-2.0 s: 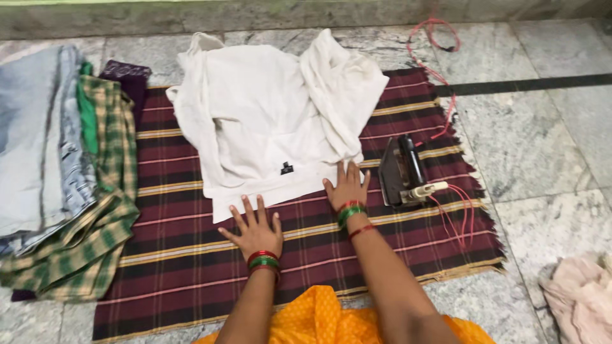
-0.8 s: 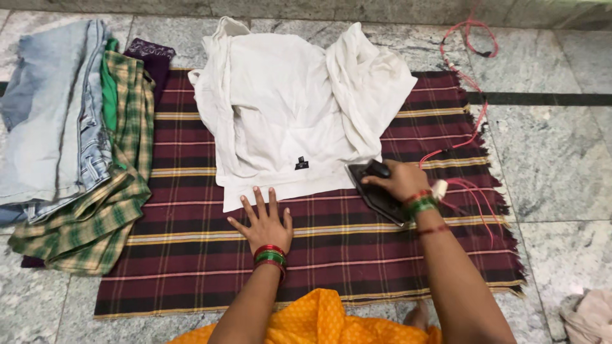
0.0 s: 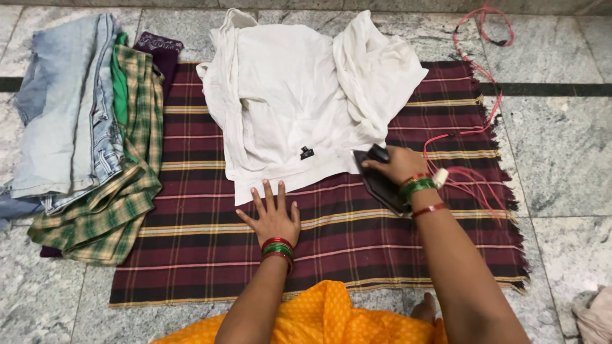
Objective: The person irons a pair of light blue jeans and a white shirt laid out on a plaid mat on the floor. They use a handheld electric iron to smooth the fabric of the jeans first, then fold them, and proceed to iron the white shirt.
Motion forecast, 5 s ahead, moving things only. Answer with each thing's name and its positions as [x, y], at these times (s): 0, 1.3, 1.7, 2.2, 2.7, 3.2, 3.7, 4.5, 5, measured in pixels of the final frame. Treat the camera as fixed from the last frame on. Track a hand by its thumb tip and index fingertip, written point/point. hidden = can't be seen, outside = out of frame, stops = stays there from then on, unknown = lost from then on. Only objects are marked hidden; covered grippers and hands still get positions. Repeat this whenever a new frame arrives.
black electric iron: [387, 178] [455, 177] [455, 177] [455, 177] [445, 177] [401, 182] [336, 178] [329, 181] [271, 183]
left hand: [293, 205]/[281, 181] [291, 203]/[257, 186] [285, 207]/[251, 189] [277, 207]/[245, 192] [276, 209]/[243, 193] [275, 208]/[241, 193] [275, 208]/[241, 193] [275, 205]/[241, 190] [276, 204]/[232, 195]
right hand: [363, 166]/[386, 159] [364, 189]/[369, 169] [373, 185]/[379, 168] [425, 139]/[452, 127] [430, 154]/[462, 155] [382, 170]/[404, 169] [319, 171]/[342, 165] [314, 188]/[328, 169] [253, 188]/[270, 167]

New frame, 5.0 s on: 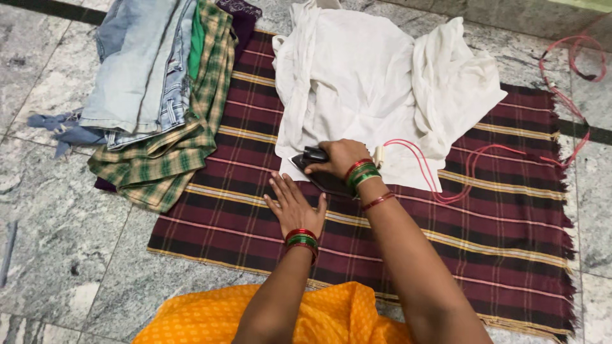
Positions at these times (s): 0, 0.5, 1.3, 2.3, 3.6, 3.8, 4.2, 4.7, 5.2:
black electric iron: [327, 172] [349, 170] [425, 155] [407, 182] [403, 172] [395, 179] [398, 149] [372, 160] [390, 160]
left hand: [322, 194]/[282, 174] [319, 195]/[290, 172] [317, 197]/[291, 172] [316, 196]/[291, 171] [316, 195]/[290, 171] [315, 195]/[294, 170] [317, 196]/[299, 170] stops
right hand: [305, 173]/[324, 155] [327, 174]/[346, 157] [415, 132]/[440, 146] [385, 174]/[408, 164] [377, 157]/[403, 154] [373, 169]/[398, 161] [379, 129]/[405, 135] [352, 147]/[377, 144] [372, 139]/[400, 144]

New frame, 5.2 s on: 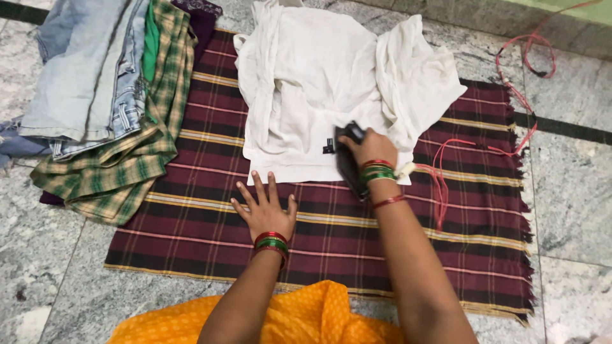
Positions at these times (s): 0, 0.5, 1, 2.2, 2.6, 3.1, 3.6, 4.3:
black electric iron: [357, 159] [365, 179] [284, 148] [280, 140] [302, 144] [322, 149] [343, 158] [370, 173]
left hand: [290, 197]/[269, 172] [288, 196]/[253, 175] [290, 196]/[260, 173] [290, 195]/[270, 170] stops
right hand: [340, 139]/[367, 143] [345, 177]/[365, 163] [266, 138]/[293, 133] [261, 129]/[287, 127] [280, 134]/[305, 129] [302, 137]/[327, 135] [324, 150]/[347, 142] [349, 159]/[372, 155]

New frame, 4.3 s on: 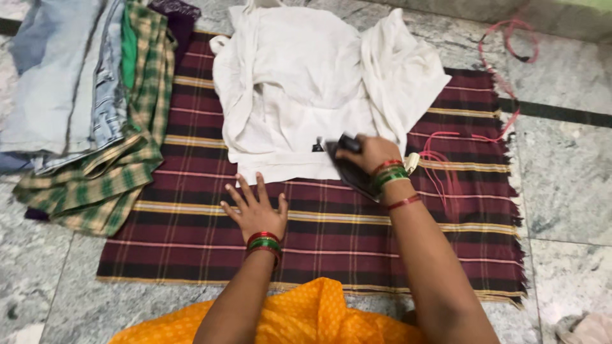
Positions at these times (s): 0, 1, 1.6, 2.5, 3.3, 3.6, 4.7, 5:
black electric iron: [360, 167] [461, 175] [470, 179] stops
left hand: [281, 196]/[257, 172] [283, 197]/[258, 173] [280, 195]/[256, 172] [285, 144]/[286, 139] [306, 156]/[297, 162] [304, 158]/[296, 162] [201, 149]/[196, 138] [296, 143]/[304, 131]
right hand: [339, 154]/[362, 150] [432, 164]/[467, 152] [383, 172]/[396, 176] [387, 174]/[400, 160] [340, 136]/[367, 132] [377, 131]/[381, 115] [382, 190]/[386, 184] [379, 187]/[386, 193]

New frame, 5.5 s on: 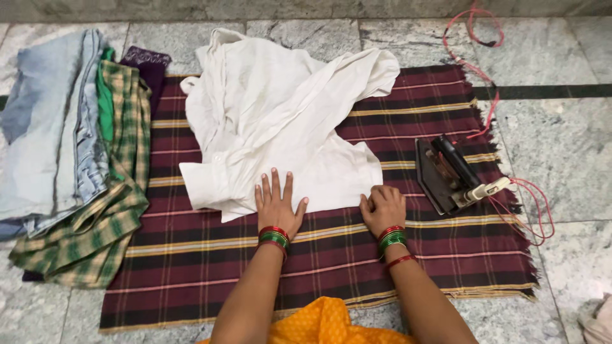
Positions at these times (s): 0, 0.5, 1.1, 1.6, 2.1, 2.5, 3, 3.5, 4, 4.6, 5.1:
black electric iron: [448, 175] [448, 175] [448, 175] [448, 175] [448, 175] [448, 175] [448, 175] [447, 173] [438, 195] [375, 181] [359, 163]
left hand: [305, 198]/[287, 172] [302, 198]/[297, 175] [299, 196]/[287, 171] [288, 195]/[273, 170] [282, 193]/[264, 168] [297, 200]/[272, 170] [304, 205]/[274, 172] stops
right hand: [362, 195]/[372, 198] [374, 149]/[389, 155] [360, 164]/[377, 144] [351, 166]/[360, 145] [352, 165]/[360, 144] [356, 163]/[361, 142] [327, 163]/[340, 142] [429, 144]/[456, 140] [419, 172]/[449, 181] [360, 167]/[384, 166] [345, 141]/[374, 144]

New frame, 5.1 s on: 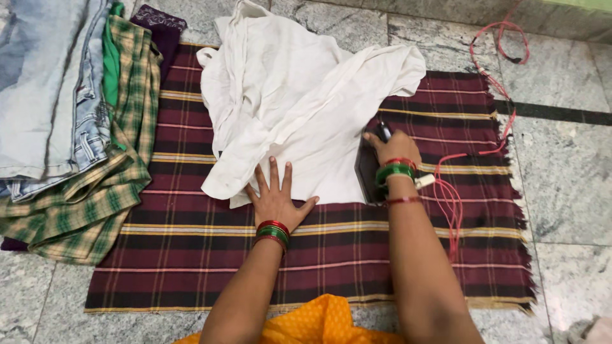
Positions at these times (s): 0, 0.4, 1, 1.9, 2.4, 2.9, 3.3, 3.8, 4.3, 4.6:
black electric iron: [379, 162] [379, 175] [359, 163] [347, 180] [328, 187] [355, 184] [359, 203] [338, 195] [397, 193] [433, 187]
left hand: [317, 199]/[287, 161] [317, 200]/[287, 162] [318, 201]/[286, 162] [259, 186]/[238, 162] [257, 187]/[243, 159] [271, 180]/[252, 158] [269, 180]/[251, 157] [278, 177]/[253, 156] [284, 180]/[253, 155] [282, 181]/[252, 155]
right hand: [364, 137]/[392, 145] [366, 151]/[392, 154] [340, 140]/[366, 140] [323, 163]/[350, 157] [305, 183]/[325, 167] [337, 158]/[365, 162] [339, 193]/[362, 179] [316, 189]/[341, 175] [381, 168]/[412, 172] [419, 162]/[450, 166]

